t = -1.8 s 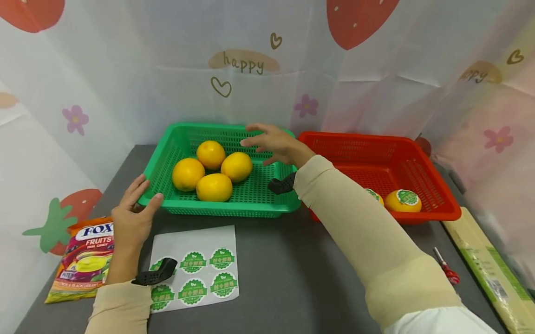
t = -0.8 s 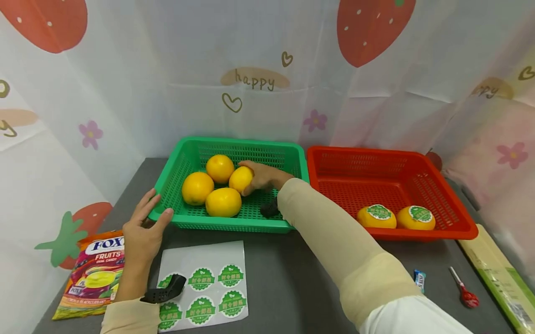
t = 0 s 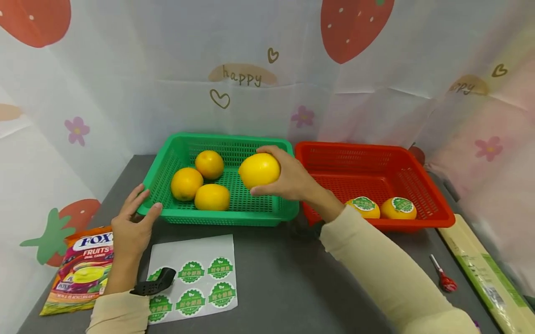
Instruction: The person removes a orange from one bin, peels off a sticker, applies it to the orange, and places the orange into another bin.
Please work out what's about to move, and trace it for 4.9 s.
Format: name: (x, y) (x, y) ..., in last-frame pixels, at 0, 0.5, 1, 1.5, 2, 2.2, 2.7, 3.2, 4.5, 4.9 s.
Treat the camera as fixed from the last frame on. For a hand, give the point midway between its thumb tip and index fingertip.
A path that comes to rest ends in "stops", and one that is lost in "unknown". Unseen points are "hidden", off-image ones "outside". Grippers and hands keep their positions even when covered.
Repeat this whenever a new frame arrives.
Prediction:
orange: (260, 172) (308, 242) (311, 253) (313, 256) (312, 255) (313, 255) (309, 257) stops
round green and white sticker: (220, 268) (220, 268) (220, 268) (220, 268) (220, 268) (222, 268) (234, 259) (296, 253) (309, 254) (304, 248)
left hand: (159, 195) (160, 195) (156, 192) (213, 229) (224, 251) (224, 252) (236, 244) (293, 236) (307, 243) (304, 237)
right hand: (252, 170) (297, 233) (300, 245) (304, 246) (305, 247) (305, 246) (304, 247) (301, 249) (302, 246) (304, 243)

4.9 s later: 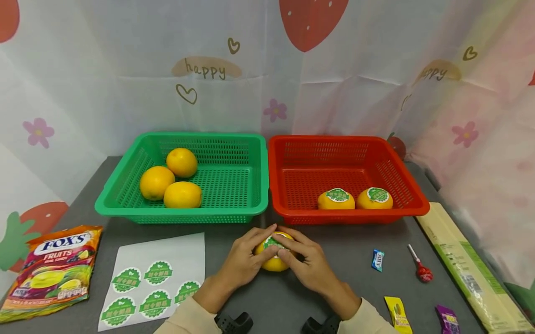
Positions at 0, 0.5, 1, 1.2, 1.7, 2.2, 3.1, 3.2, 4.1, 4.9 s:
orange: (275, 251) (278, 249) (277, 250) (276, 249) (277, 252) (282, 246) (306, 199) (305, 200) (299, 202) (299, 202)
round green and white sticker: (273, 244) (282, 242) (280, 242) (279, 241) (278, 247) (280, 239) (307, 193) stops
left hand: (273, 232) (276, 234) (274, 236) (274, 236) (277, 247) (281, 239) (301, 192) (300, 194) (282, 187) (147, 187)
right hand: (273, 238) (282, 229) (356, 199) (411, 185) (396, 197) stops

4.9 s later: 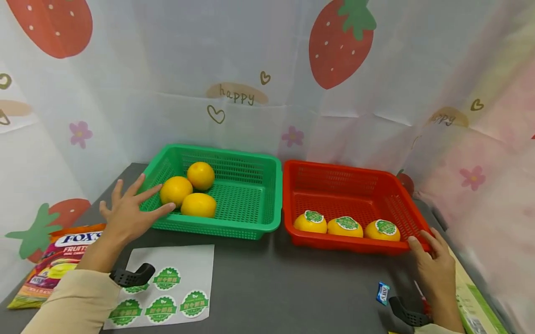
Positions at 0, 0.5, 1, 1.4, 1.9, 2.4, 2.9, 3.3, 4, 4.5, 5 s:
orange: (198, 206) (198, 206) (198, 206) (198, 206) (198, 206) (198, 206) (201, 207) (216, 174) (267, 260) (269, 272) (269, 273)
left hand: (170, 193) (156, 199) (156, 200) unknown
right hand: (404, 227) (405, 200) (307, 152) (245, 163) (213, 182) (201, 193) (199, 200) (214, 172) (266, 251) (266, 264) (267, 263)

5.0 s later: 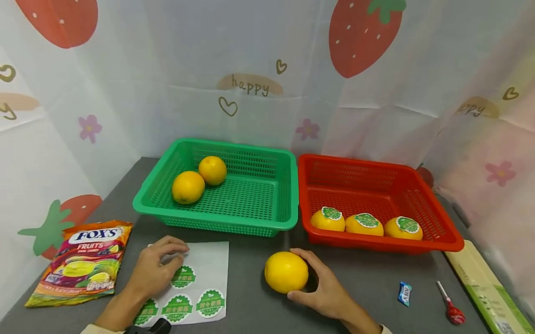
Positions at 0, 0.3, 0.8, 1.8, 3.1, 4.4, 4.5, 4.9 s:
round green and white sticker: (182, 277) (184, 276) (186, 265) (273, 262) (291, 269) stops
left hand: (190, 248) (191, 258) (190, 249) (270, 242) (292, 261) (285, 254) stops
right hand: (284, 262) (284, 262) (284, 262) (284, 264) (288, 259) (382, 224) (398, 219) (432, 210)

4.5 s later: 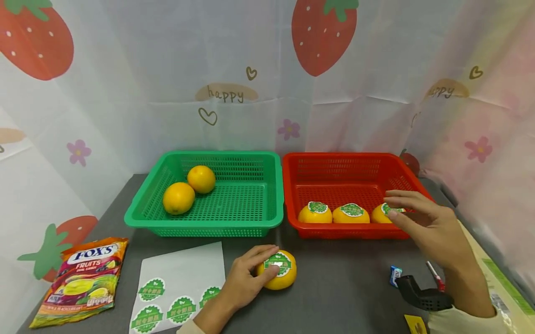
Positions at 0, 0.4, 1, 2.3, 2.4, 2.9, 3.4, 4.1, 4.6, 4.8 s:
orange: (277, 269) (277, 268) (278, 267) (321, 212) (332, 201) (352, 167) (363, 183) (377, 196) (383, 195) (384, 194)
round green and white sticker: (278, 264) (278, 263) (279, 260) (316, 201) (329, 191) (353, 159) (368, 174) (382, 190) (387, 188) (387, 188)
left hand: (274, 252) (276, 252) (280, 256) (320, 197) (332, 188) (349, 157) (361, 172) (368, 186) (368, 190) (368, 192)
right hand: (375, 206) (411, 194) (409, 207) (412, 211) (412, 211) (412, 210) (411, 215) stops

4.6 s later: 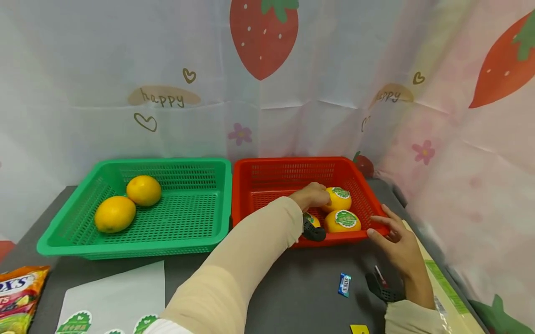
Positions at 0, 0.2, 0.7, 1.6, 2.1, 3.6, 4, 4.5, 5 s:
left hand: (322, 194) (322, 197) (297, 184) (159, 189) (91, 205) (79, 223) stops
right hand: (359, 220) (359, 220) (359, 218) (359, 217) (359, 218) (304, 170) (231, 146) (172, 150) (156, 174)

